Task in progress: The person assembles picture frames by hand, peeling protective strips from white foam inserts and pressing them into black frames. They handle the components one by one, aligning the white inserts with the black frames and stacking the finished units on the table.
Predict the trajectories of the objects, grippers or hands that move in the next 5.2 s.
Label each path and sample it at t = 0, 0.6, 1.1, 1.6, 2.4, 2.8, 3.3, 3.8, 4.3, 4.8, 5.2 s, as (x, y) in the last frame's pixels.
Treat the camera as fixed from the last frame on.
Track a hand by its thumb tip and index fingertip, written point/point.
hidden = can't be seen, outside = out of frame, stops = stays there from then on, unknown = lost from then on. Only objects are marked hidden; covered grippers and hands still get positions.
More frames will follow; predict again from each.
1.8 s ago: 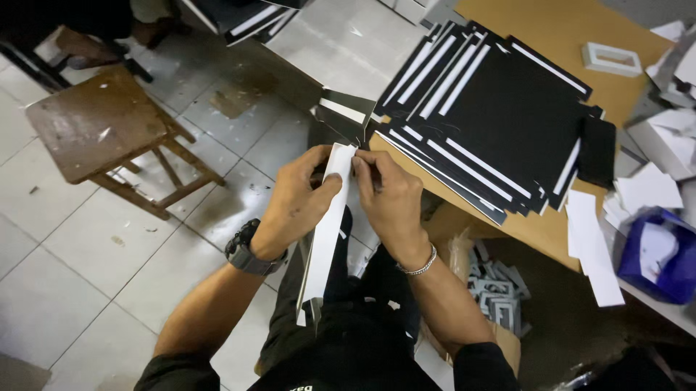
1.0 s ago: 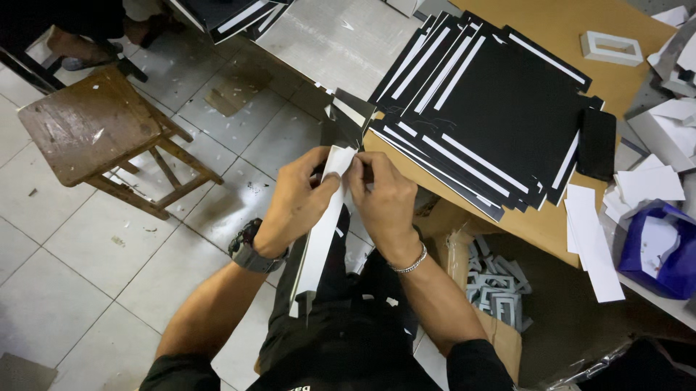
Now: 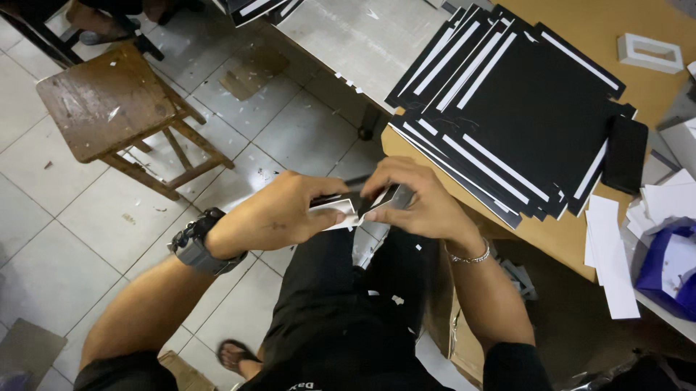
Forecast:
black and white cardboard frame blank: (346, 212) (344, 230) (347, 235) (348, 235) (346, 241) (329, 209) (330, 207) (330, 233) (316, 227) stops
left hand: (340, 215)/(350, 207) (341, 239)/(343, 238) (347, 242)/(348, 245) (353, 242)/(358, 246) (348, 254)/(349, 249) (278, 225)/(294, 206) (203, 193)/(207, 142) (330, 186)/(316, 167) (350, 195)/(334, 191) (357, 191)/(343, 195) (358, 191)/(341, 196)
right hand: (360, 217)/(363, 199) (362, 242)/(369, 230) (366, 252)/(374, 234) (367, 251)/(375, 231) (357, 256)/(360, 236) (421, 186)/(443, 135) (379, 173)/(378, 170) (379, 157)/(400, 131) (365, 185)/(361, 185) (373, 188)/(368, 190) (372, 189)/(366, 192)

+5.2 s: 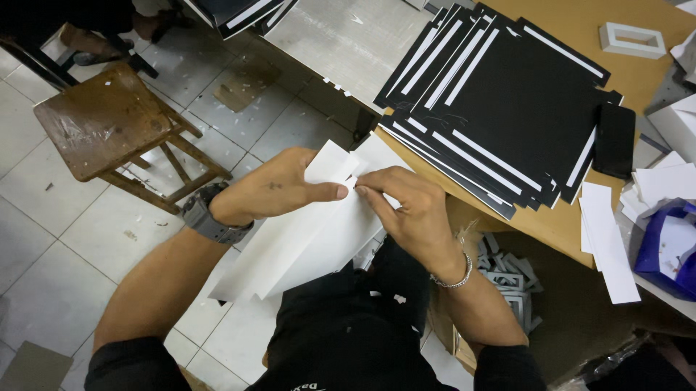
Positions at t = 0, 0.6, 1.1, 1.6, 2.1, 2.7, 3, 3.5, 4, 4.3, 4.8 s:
black and white cardboard frame blank: (313, 226) (319, 226) (318, 224) (320, 211) (349, 233) (357, 238) (360, 238) (357, 226) (338, 210) (312, 187) (308, 212)
left hand: (348, 188)/(332, 194) (358, 187)/(339, 195) (354, 191)/(336, 198) (302, 197)/(313, 199) (325, 226)/(329, 218) (334, 268)/(317, 255) (337, 271)/(312, 259) (335, 258)/(323, 252) (314, 217)/(316, 219) (221, 198)/(226, 173) (259, 236)/(282, 180)
right hand: (360, 184)/(354, 188) (368, 185)/(362, 189) (372, 183)/(373, 188) (355, 188)/(364, 160) (363, 214)/(387, 212) (364, 244)/(390, 236) (367, 252)/(390, 242) (360, 240)/(382, 233) (344, 208)/(356, 192) (426, 168)/(455, 126) (367, 184)/(364, 181)

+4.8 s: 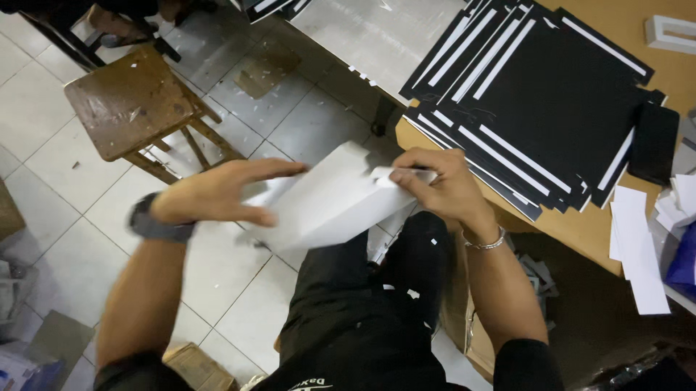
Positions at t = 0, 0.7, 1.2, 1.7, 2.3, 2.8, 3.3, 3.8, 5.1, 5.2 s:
black and white cardboard frame blank: (332, 201) (358, 226) (346, 198) (350, 227) (373, 226) (377, 244) (376, 246) (379, 240) (379, 225) (379, 223)
left hand: (283, 222)/(306, 167) (367, 182)/(359, 192) (341, 172)/(335, 177) (362, 208)/(366, 199) (368, 232)/(361, 244) (368, 247)/(362, 257) (369, 256)/(371, 261) (375, 259)/(382, 266) (359, 232)/(360, 238) (356, 228)/(359, 236)
right hand: (393, 176)/(390, 172) (384, 170)/(386, 167) (418, 179)/(423, 176) (385, 206)/(390, 187) (385, 246)/(396, 220) (388, 260)/(390, 251) (387, 268)/(395, 260) (386, 273)/(395, 263) (423, 212)/(430, 183) (432, 207)/(441, 177)

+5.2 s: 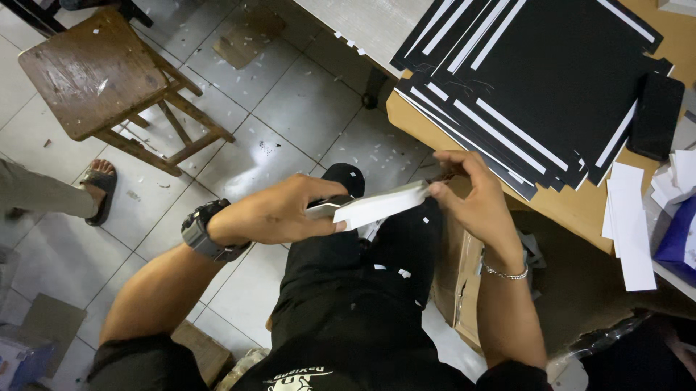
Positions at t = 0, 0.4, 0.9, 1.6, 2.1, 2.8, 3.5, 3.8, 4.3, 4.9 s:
black and white cardboard frame blank: (368, 209) (363, 196) (376, 214) (365, 224) (362, 231) (357, 224) (383, 203) stops
left hand: (343, 216)/(346, 224) (290, 204)/(304, 179) (362, 206)/(356, 179) (384, 205)/(365, 194) (377, 217)/(355, 205) (365, 201)/(346, 196) (353, 233)/(368, 220) (348, 238)/(365, 221) (348, 248)/(345, 240) (345, 242)/(349, 232)
right hand: (425, 190)/(435, 157) (461, 172)/(450, 148) (382, 184)/(404, 150) (392, 198)/(384, 198) (384, 210)/(379, 210) (414, 184)/(416, 180) (385, 201)/(398, 196) (390, 212)/(401, 206) (382, 211)/(392, 209) (378, 213)/(388, 207)

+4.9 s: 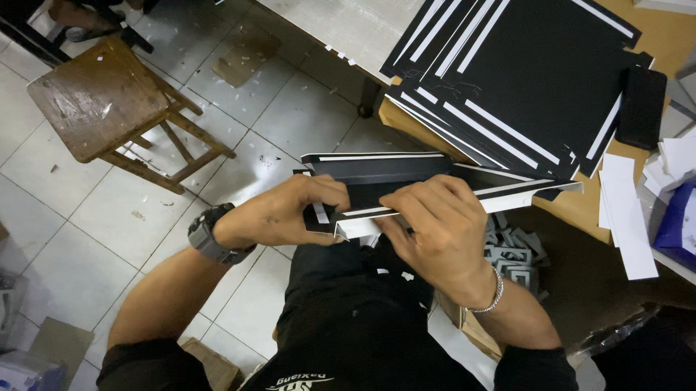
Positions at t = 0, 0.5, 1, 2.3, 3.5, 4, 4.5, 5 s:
black and white cardboard frame blank: (381, 195) (383, 202) (400, 216) (408, 217) (407, 211) (421, 204) (427, 204) (429, 195)
left hand: (343, 239)/(347, 229) (358, 223)/(358, 215) (397, 172)/(400, 160) (431, 180)/(432, 169) (433, 192)/(448, 194) (437, 188)/(455, 184) (437, 189)/(460, 185) (449, 188)/(469, 177)
right hand: (373, 208)/(383, 202) (382, 205)/(390, 201) (435, 169)/(446, 158) (517, 185)/(514, 187) (469, 203)/(466, 198) (465, 199)/(462, 198) (462, 201)/(460, 197) (459, 190)/(468, 187)

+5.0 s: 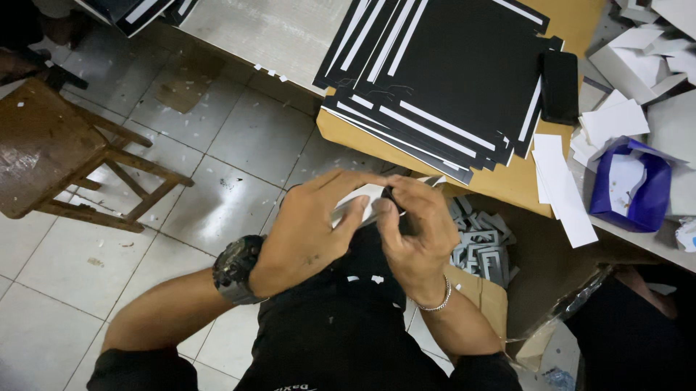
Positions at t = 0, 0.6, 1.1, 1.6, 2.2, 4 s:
black and white cardboard frame blank: (357, 206) (340, 213) (339, 223) (337, 221) (345, 232) (347, 243)
left hand: (371, 198)/(390, 184) (359, 206)/(366, 189) (365, 221)/(368, 207) (364, 224)/(370, 210) (347, 191)/(347, 196) outside
right hand: (386, 197)/(394, 193) (384, 209)/(376, 192) (377, 216)/(375, 198) (378, 218)/(376, 201) (357, 207)/(358, 192) (365, 209)/(368, 183)

